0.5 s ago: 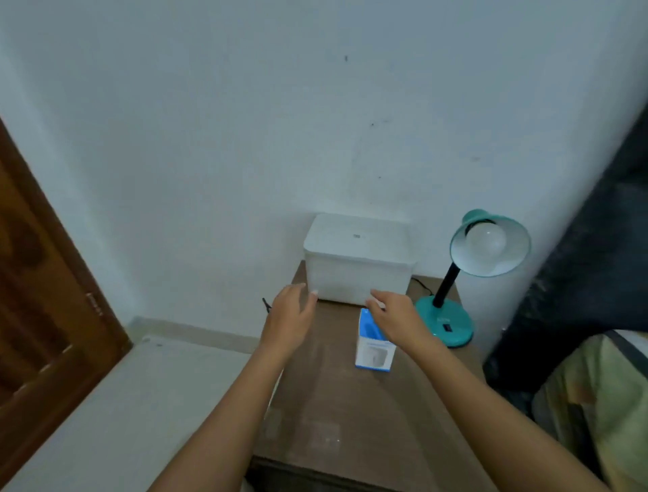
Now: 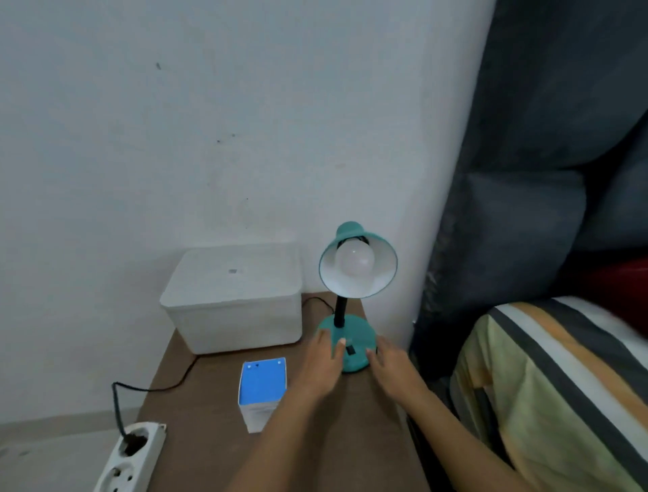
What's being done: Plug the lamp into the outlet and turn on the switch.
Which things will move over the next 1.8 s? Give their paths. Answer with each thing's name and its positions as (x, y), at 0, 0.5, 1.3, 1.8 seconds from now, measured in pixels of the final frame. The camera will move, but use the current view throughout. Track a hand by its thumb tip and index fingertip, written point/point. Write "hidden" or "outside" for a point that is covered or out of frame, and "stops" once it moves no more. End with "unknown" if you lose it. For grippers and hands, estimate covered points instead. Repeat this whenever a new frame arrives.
left hand: (342, 337)/(332, 331) (336, 352)/(310, 334) stops
right hand: (365, 350)/(371, 346) (351, 345)/(372, 328) stops

